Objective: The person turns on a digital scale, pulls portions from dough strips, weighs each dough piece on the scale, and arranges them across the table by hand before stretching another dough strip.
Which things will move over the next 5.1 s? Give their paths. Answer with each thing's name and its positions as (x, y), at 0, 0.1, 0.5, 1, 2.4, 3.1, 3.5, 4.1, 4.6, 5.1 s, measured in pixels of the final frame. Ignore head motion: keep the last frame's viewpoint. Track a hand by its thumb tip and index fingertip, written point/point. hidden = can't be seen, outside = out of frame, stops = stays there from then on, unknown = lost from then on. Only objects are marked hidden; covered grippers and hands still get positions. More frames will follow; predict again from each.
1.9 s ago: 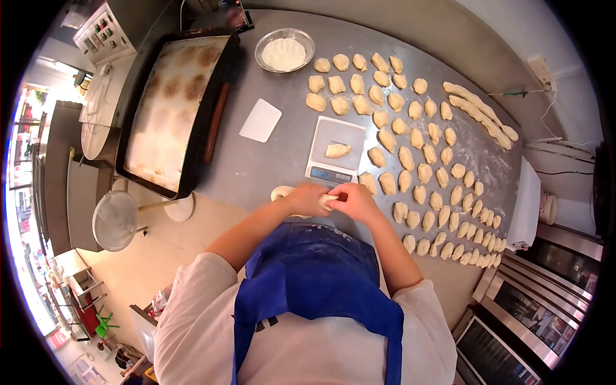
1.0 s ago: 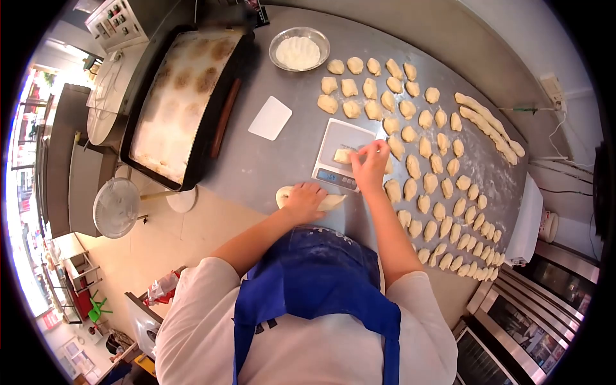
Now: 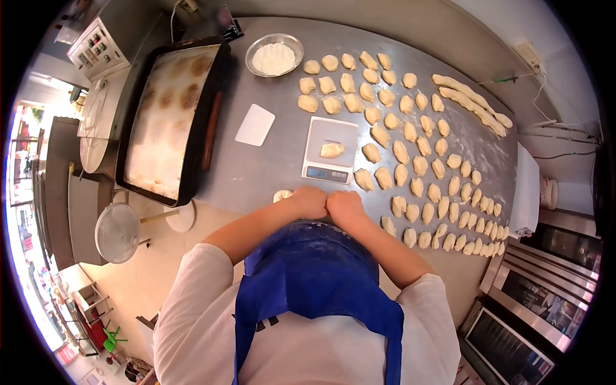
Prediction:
short dough strip: (284, 196) (283, 196) (284, 199) (312, 197) (324, 204) (315, 202) (296, 200) (296, 201) (320, 198) (303, 212)
dough piece: (332, 149) (332, 149) (332, 149) (350, 170) (374, 202) stops
dough piece: hidden hidden (341, 144) (343, 131) (338, 131) (334, 139) (332, 145) (332, 145) (360, 195) (360, 198)
left hand: (324, 212)/(318, 208) (319, 210)/(314, 208) (326, 213)/(327, 194) (309, 206)/(307, 192) (325, 210)/(329, 193) (354, 168)/(344, 155) (331, 213)/(332, 195) (327, 210)/(326, 194) (318, 207)/(317, 191) (325, 210)/(326, 197)
right hand: (331, 206)/(333, 204) (328, 209)/(330, 207) (326, 154)/(339, 132) (352, 177)/(357, 169) (346, 131)/(347, 126) (334, 189)/(336, 187) (367, 178)/(366, 177) (343, 170)/(348, 160) (354, 200)/(362, 190) (323, 203)/(321, 186)

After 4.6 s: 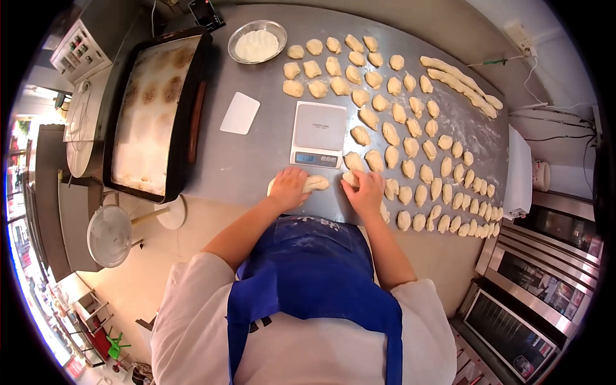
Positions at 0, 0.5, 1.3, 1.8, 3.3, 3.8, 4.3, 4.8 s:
short dough strip: (310, 183) (293, 198) (273, 178) (291, 177) (272, 180) (274, 181) (272, 182) (280, 185)
dough piece: hidden hidden (312, 194) (311, 122) (319, 123) (319, 123) (313, 126) (319, 125)
left hand: (308, 193)/(307, 177) (315, 196)/(316, 183) (303, 192)/(298, 187) (288, 187)/(283, 169) (329, 201)/(324, 183) (331, 201)/(323, 184) (314, 195)/(308, 182) (313, 205)/(308, 186)
right hand: (345, 184)/(353, 174) (313, 189)/(310, 171) (307, 199)/(316, 198) (306, 150)/(310, 123) (327, 188)/(330, 181) (302, 160)/(306, 157) (307, 130)/(309, 116) (321, 193)/(318, 183)

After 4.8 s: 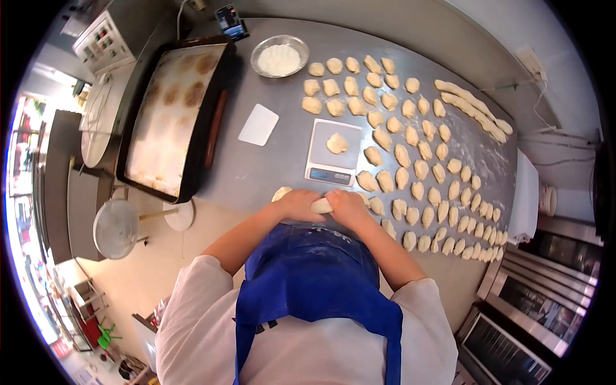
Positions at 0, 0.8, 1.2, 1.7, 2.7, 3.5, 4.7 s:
short dough strip: (294, 197) (284, 197) (314, 200) (317, 195) hidden (308, 195) hidden
dough piece: (337, 143) (337, 143) (336, 144) (360, 226) hidden (364, 226) (364, 226)
dough piece: hidden (343, 141) (348, 129) (348, 129) (348, 129) (464, 140) (458, 144)
dough piece: hidden hidden hidden hidden (306, 199) (341, 142) (341, 142)
left hand: (324, 220)/(320, 201) (331, 212)/(321, 189) (309, 212)/(307, 197) (313, 202)/(311, 194) (321, 209)/(314, 196) (302, 203)/(296, 190) (317, 207)/(311, 205)
right hand: (332, 208)/(330, 199) (325, 150)/(341, 126) (334, 150)/(341, 140) (356, 230)/(361, 214) (307, 201)/(306, 189) (468, 141)/(468, 142) (324, 201)/(327, 198)

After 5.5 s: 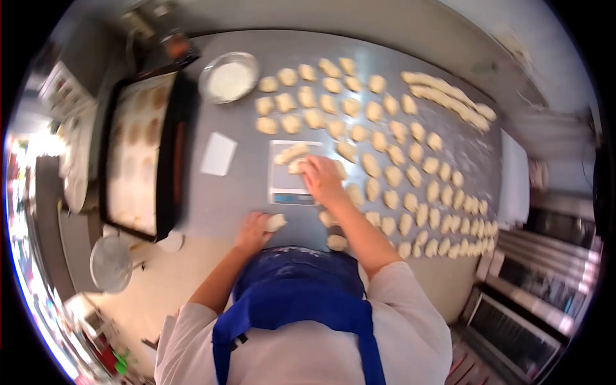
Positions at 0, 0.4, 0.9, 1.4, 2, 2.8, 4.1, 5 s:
short dough strip: (274, 223) (276, 219) (292, 234) (278, 235) (291, 234) (276, 213) hidden (267, 223)
dough piece: (297, 167) (442, 151) (451, 150) stops
elongated dough piece: (291, 153) (291, 153) (291, 153) (291, 153) (291, 153) (291, 153) (291, 153) (295, 233)
dough piece: hidden hidden hidden hidden hidden hidden (231, 244) (261, 187)
left hand: (271, 232)/(269, 216) (275, 228)/(271, 215) (296, 235)/(297, 237) (279, 238)/(280, 240) (294, 239)/(289, 231) (275, 225)/(269, 216) (280, 233)/(276, 224) (272, 229)/(268, 209)
right hand: (303, 176)/(305, 165) (447, 157)/(448, 157) (301, 234)/(289, 217) (290, 239)/(286, 224) (290, 238)/(291, 233) (289, 193)/(294, 180) (262, 238)/(262, 225) (298, 240)/(297, 232)

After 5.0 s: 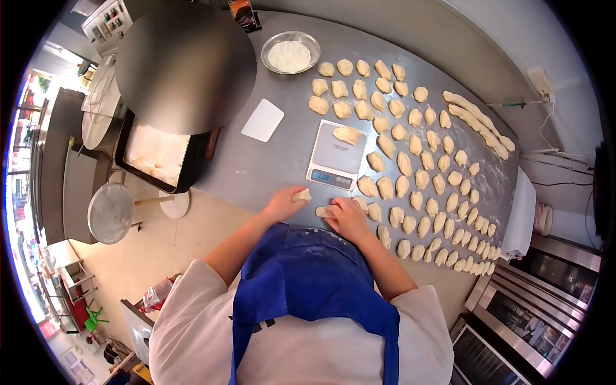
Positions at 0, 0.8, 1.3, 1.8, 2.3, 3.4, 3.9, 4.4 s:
short dough strip: (301, 195) (308, 206) (308, 203) (308, 203) (308, 196) (338, 146) stops
dough piece: (360, 230) (360, 230) (360, 230) (360, 230) (360, 230) (360, 230) (351, 243) hidden
elongated dough piece: (325, 212) (331, 213) (331, 213) (331, 213) (331, 213) (331, 213) (399, 225) (456, 233)
dough piece: (347, 135) (347, 135) (347, 135) (347, 135) (347, 135) (384, 212) (386, 234) (485, 246)
left hand: (304, 203)/(302, 184) (304, 209)/(310, 191) (336, 169)/(340, 148) (348, 172)/(355, 141) (307, 204)/(306, 193) (338, 201)/(348, 185) (348, 223)/(356, 219) (340, 218)/(340, 211)
right hand: (329, 218)/(331, 210) (353, 153)/(354, 150) (336, 167)/(336, 161) (355, 173)/(354, 171) (354, 187)/(348, 186) (366, 226)/(371, 214) (354, 248)/(357, 240) (452, 237)/(454, 239)

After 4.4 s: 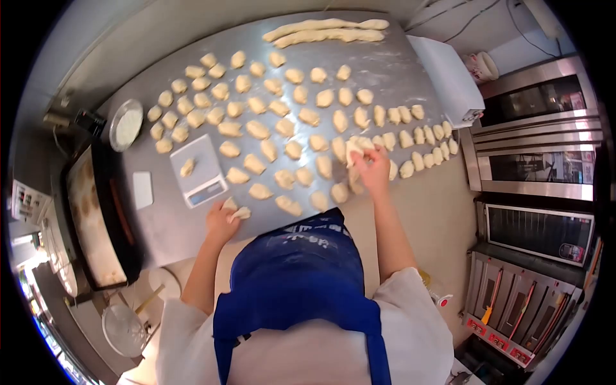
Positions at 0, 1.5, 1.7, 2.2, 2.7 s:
elongated dough piece: (354, 149) (400, 86) (400, 86) (400, 86) hidden
long dough strip: (328, 36) (328, 36) (326, 36) (340, 38) (322, 53)
left hand: (235, 219)/(233, 212) (399, 103)/(388, 92) (379, 95)/(369, 86) (339, 46)/(347, 50) (321, 55)/(328, 52)
right hand: (352, 156)/(361, 155) (386, 49)/(390, 41) (369, 37)/(373, 28) (362, 51)/(359, 46) (322, 40)/(321, 37)

